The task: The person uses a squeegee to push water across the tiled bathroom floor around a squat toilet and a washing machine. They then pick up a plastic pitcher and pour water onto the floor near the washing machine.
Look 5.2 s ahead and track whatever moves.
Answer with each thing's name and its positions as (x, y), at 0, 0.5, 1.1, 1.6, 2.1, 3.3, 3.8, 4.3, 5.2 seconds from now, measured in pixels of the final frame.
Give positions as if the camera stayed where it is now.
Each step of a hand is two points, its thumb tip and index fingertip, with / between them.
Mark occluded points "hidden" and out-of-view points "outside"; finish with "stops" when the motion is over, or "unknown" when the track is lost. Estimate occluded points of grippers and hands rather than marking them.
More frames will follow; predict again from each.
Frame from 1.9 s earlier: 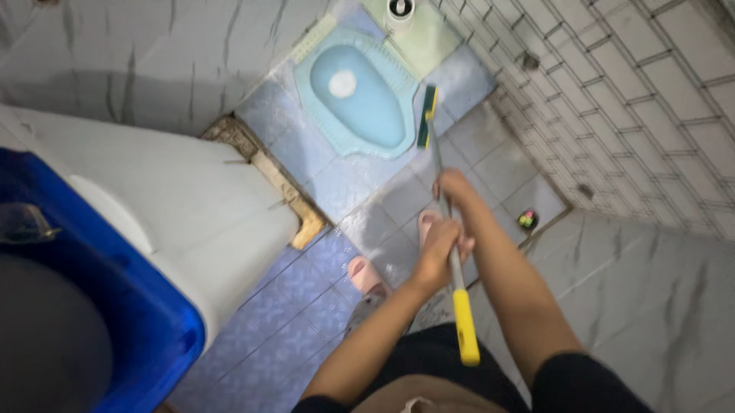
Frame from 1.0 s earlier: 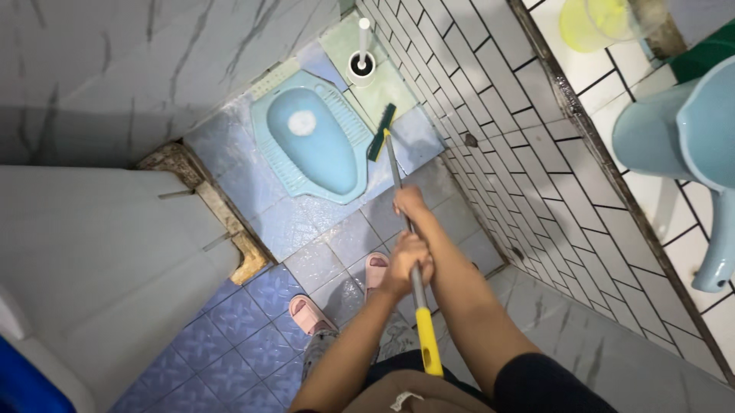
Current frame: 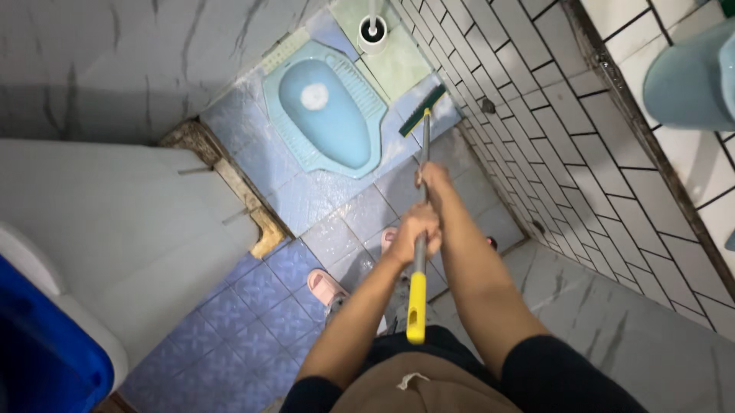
long-handled floor brush with yellow grip: (421, 209) (427, 224) (395, 264) (461, 208) (491, 89) (529, 106) (507, 120) (445, 73) (465, 68)
light blue plastic water dipper: (696, 86) (696, 86) (696, 86) (696, 86) (696, 86) (654, 103) (693, 69) outside outside
left hand: (438, 247)/(426, 244) (442, 271)/(430, 267) (413, 257)/(407, 261) (495, 203)/(466, 212) (516, 76)/(506, 76) (560, 103)/(561, 93) (544, 105)/(538, 97) (468, 50)/(455, 41) (486, 46)/(477, 31)
right hand: (419, 181)/(416, 182) (424, 187)/(421, 192) (444, 219)/(442, 211) (539, 174)/(528, 159) outside (620, 123)/(620, 126) (678, 121)/(663, 125) (700, 134)/(715, 131) (658, 118)/(671, 126)

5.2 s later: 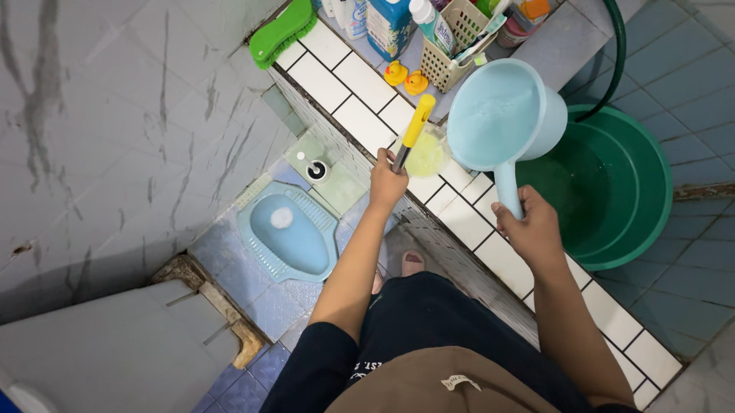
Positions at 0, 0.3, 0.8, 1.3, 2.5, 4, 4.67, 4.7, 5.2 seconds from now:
long-handled floor brush with yellow grip: (388, 180) (388, 186) (385, 187) (379, 194) (381, 196) outside outside outside outside
light blue plastic water dipper: (505, 122) (503, 126) (517, 116) (517, 100) (517, 100) hidden hidden hidden hidden
clear plastic tub of yellow detergent: (424, 153) (424, 153) (424, 153) (424, 153) (424, 153) outside outside outside outside
left hand: (399, 166)/(391, 158) (398, 173)/(391, 158) (398, 176)/(392, 158) (395, 184)/(393, 168) (397, 180)/(394, 164) outside outside outside outside
right hand: (495, 204)/(505, 207) (496, 209)/(506, 214) (518, 183)/(517, 185) (423, 178)/(430, 161) (440, 167)/(442, 161) (358, 342)/(360, 338) outside outside outside

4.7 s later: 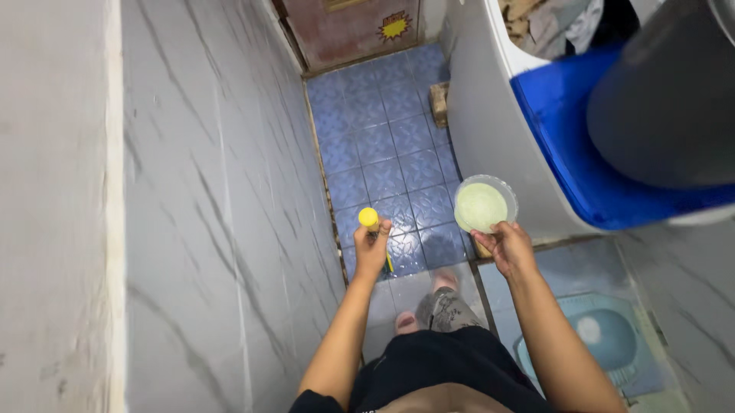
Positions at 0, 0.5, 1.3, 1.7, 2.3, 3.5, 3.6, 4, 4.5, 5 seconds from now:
long-handled floor brush with yellow grip: (373, 234) (349, 191) (401, 148) (427, 148) (439, 142) (387, 140) (379, 136) (362, 129) (358, 119) (355, 118)
clear plastic tub of yellow detergent: (486, 205) (455, 165) (476, 139) (531, 135) (597, 151) (433, 127) (420, 126) (386, 120) (377, 101) (368, 101)
left hand: (389, 223)/(386, 226) (349, 183)/(349, 196) (409, 142)/(403, 151) (435, 145)/(428, 151) (448, 140)/(441, 146) (399, 133)/(394, 137) (391, 132)/(388, 126) (371, 126)/(372, 118) (364, 116)/(363, 112) (358, 118)/(357, 116)
right hand: (495, 227)/(491, 220) (461, 185)/(461, 179) (477, 152)/(484, 152) (526, 147)/(535, 151) (589, 160)/(599, 165) (444, 138)/(444, 135) (431, 135)/(434, 129) (399, 123)/(405, 113) (376, 120)/(371, 118) (370, 120)/(368, 119)

